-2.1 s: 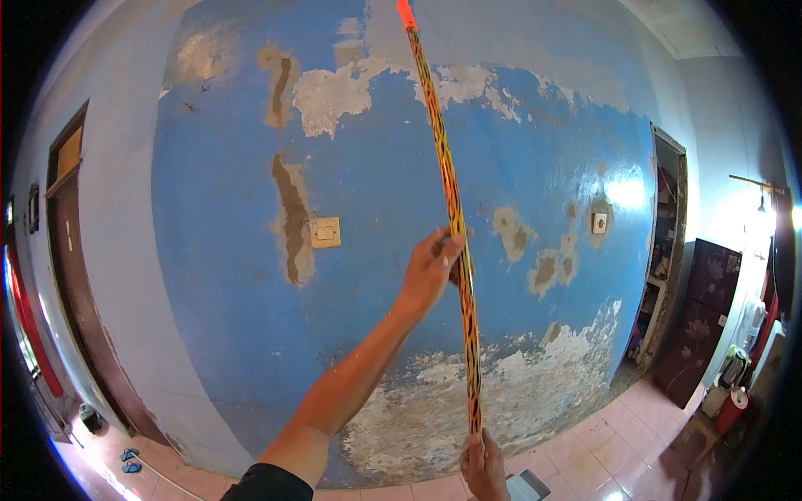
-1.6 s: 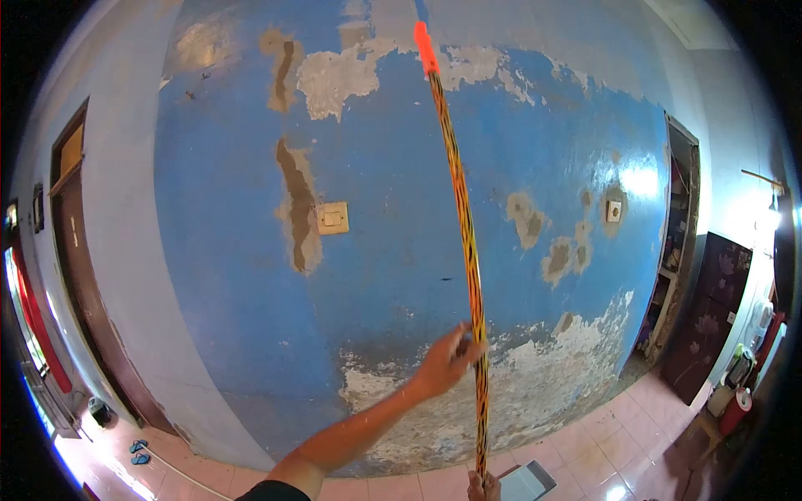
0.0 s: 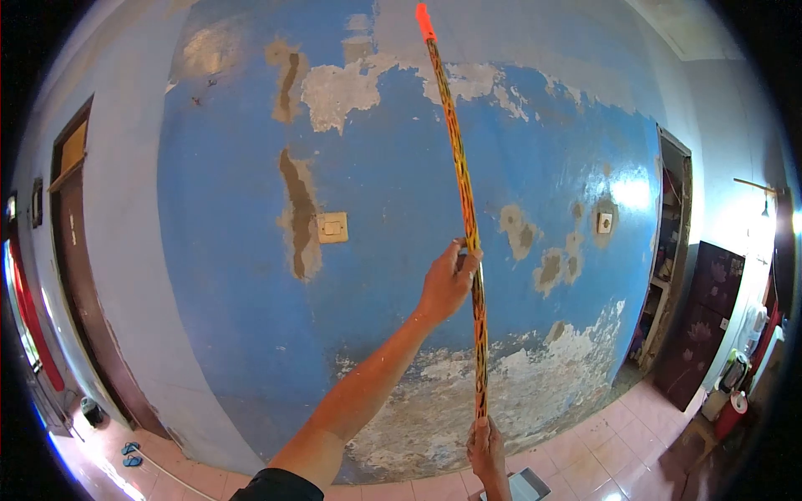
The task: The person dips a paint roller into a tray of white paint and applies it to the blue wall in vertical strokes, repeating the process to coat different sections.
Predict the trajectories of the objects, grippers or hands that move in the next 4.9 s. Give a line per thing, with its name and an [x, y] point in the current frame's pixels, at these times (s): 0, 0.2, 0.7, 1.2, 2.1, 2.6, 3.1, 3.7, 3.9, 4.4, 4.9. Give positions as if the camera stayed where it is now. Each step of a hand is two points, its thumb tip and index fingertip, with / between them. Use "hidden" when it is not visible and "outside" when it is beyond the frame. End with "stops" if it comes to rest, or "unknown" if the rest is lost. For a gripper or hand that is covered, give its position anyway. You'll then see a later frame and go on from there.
paint roller with orange handle on striped extension pole: [465, 194] [469, 233] [473, 250] [475, 263] [488, 248] [490, 275] [491, 300] [493, 291] [499, 261] [501, 276] [503, 291]
left hand: [478, 257]/[470, 249] [484, 330]/[477, 315] unknown
right hand: [482, 419]/[472, 435] [473, 457]/[473, 461] unknown

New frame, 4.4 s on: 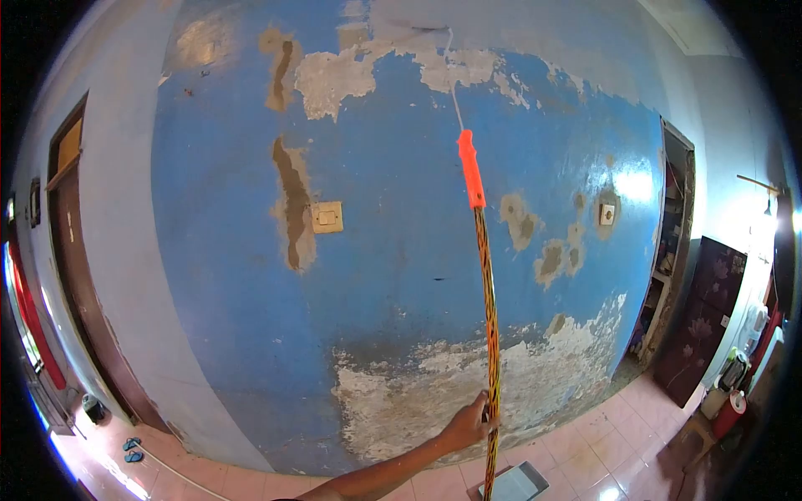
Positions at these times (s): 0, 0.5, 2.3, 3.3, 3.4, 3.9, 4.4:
paint roller with orange handle on striped extension pole: [501, 268] [503, 283] [450, 288] [432, 288] [429, 272] [412, 200] [428, 235]

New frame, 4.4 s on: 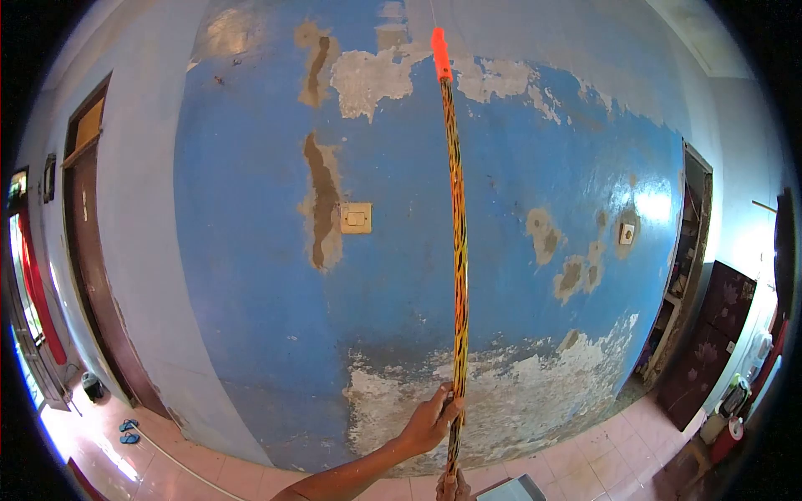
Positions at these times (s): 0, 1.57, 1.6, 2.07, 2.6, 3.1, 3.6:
paint roller with orange handle on striped extension pole: [460, 244] hidden hidden [466, 255] [496, 227] [507, 198] [492, 124]

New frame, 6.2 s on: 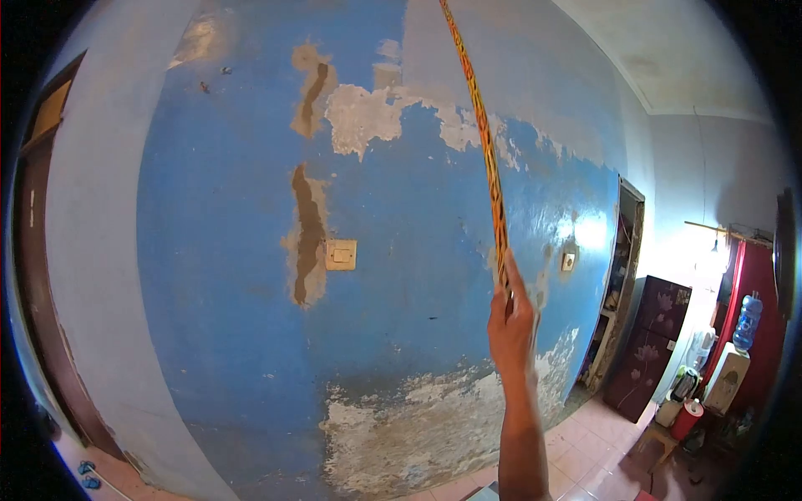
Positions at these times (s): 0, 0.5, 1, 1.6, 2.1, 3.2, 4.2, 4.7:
paint roller with orange handle on striped extension pole: hidden [476, 232] [466, 272] [498, 258] [521, 188] [503, 44] [504, 54] [513, 170]

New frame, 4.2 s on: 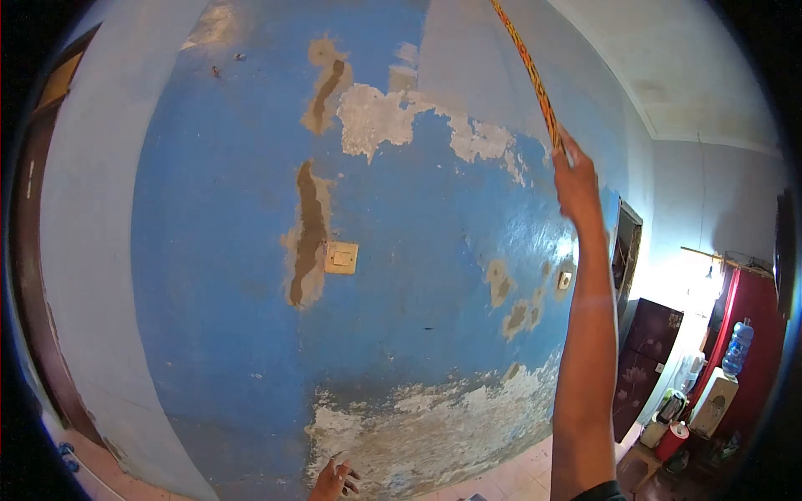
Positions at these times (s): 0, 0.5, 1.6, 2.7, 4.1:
paint roller with orange handle on striped extension pole: [531, 69] [529, 186] hidden [543, 137] [551, 67]
left hand: [344, 464]/[340, 452] [391, 446]/[377, 441] unknown
right hand: [559, 159]/[561, 139] [532, 336]/[546, 306] unknown

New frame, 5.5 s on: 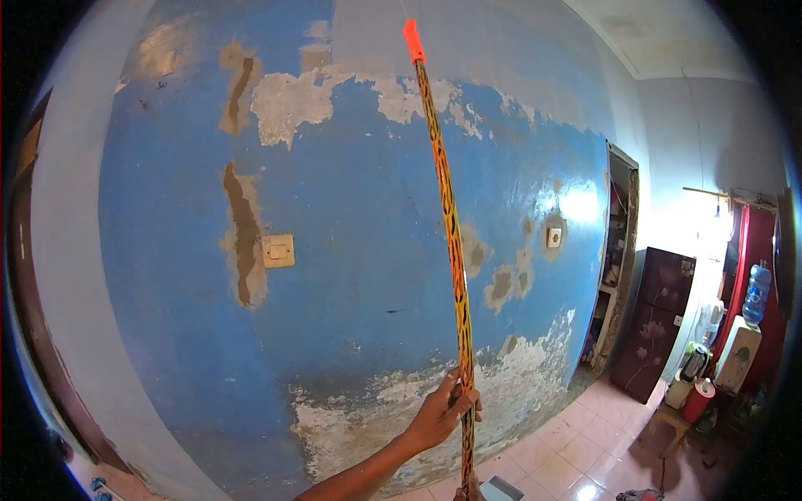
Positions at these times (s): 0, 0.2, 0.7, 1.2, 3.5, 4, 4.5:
paint roller with orange handle on striped extension pole: [455, 244] [454, 245] [475, 173] [473, 62] [416, 290] [399, 481] outside
left hand: [473, 393]/[470, 369] [474, 384]/[469, 357] [427, 403]/[421, 379] [354, 433]/[348, 421] [394, 488]/[392, 475] outside outside
right hand: [460, 492]/[470, 475] [463, 486]/[473, 469] [497, 379]/[511, 349] [523, 190]/[530, 151] outside [374, 482]/[372, 481] outside

